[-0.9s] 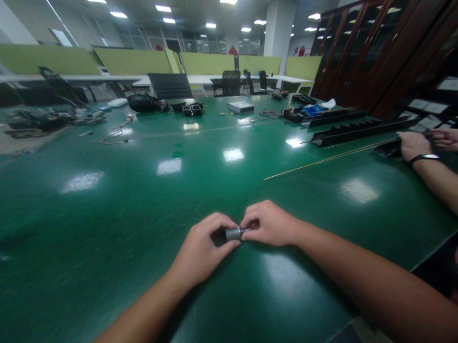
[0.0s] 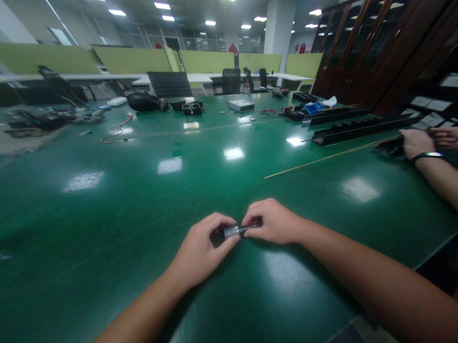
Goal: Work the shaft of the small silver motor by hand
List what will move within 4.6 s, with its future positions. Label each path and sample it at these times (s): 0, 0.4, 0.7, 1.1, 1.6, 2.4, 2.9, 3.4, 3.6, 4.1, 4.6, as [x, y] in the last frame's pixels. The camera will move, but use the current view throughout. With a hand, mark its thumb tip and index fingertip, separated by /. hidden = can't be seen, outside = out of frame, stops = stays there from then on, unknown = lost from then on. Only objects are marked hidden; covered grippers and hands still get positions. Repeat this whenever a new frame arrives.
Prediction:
right hand: [247, 235]/[244, 230] [246, 236]/[244, 231] [246, 237]/[243, 231] [250, 235]/[246, 230] [269, 229]/[265, 224] [246, 237]/[244, 232] [246, 238]/[243, 232] [246, 238]/[243, 233] [246, 239]/[243, 233] [246, 239]/[244, 234] [249, 237]/[246, 232]

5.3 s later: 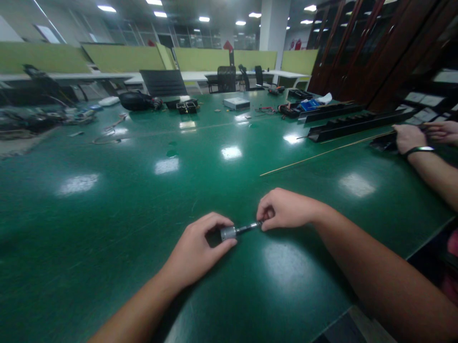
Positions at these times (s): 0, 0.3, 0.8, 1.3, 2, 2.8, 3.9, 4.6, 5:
right hand: [265, 229]/[259, 225] [247, 234]/[242, 231] [241, 235]/[236, 231] [241, 239]/[236, 232] [243, 236]/[237, 232] [243, 237]/[237, 232] [252, 233]/[247, 230] [241, 235]/[237, 231] [242, 235]/[237, 231]

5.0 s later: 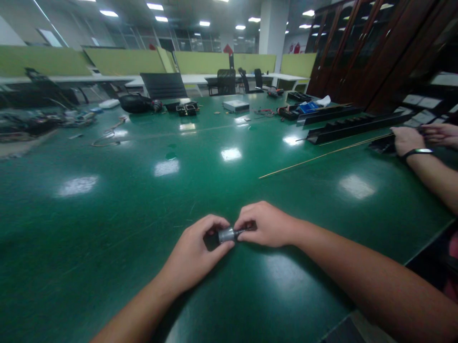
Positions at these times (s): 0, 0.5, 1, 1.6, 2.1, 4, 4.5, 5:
right hand: [240, 239]/[236, 234] [241, 238]/[235, 234] [241, 238]/[235, 235] [241, 238]/[236, 235] [268, 230]/[262, 228] [241, 238]/[235, 222] [381, 127]/[392, 143] outside

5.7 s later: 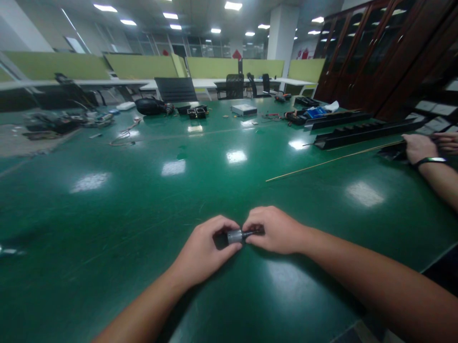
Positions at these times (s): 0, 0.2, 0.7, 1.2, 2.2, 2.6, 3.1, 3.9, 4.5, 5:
right hand: [250, 239]/[244, 235] [248, 240]/[244, 236] [251, 239]/[246, 235] [263, 236]/[257, 234] [247, 238]/[244, 233] [243, 237]/[240, 233] [246, 240]/[241, 233] [260, 234]/[255, 231] [271, 231]/[265, 227] [243, 237]/[239, 233]

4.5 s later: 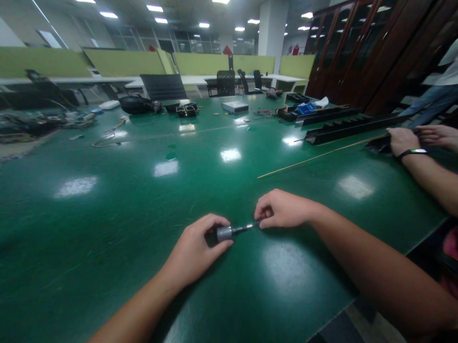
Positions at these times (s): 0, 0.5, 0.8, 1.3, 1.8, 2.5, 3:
right hand: [263, 228]/[257, 224] [235, 235]/[232, 231] [238, 236]/[234, 232] [238, 236]/[235, 232] [241, 237]/[237, 232] [250, 234]/[246, 231] [265, 229]/[262, 224]

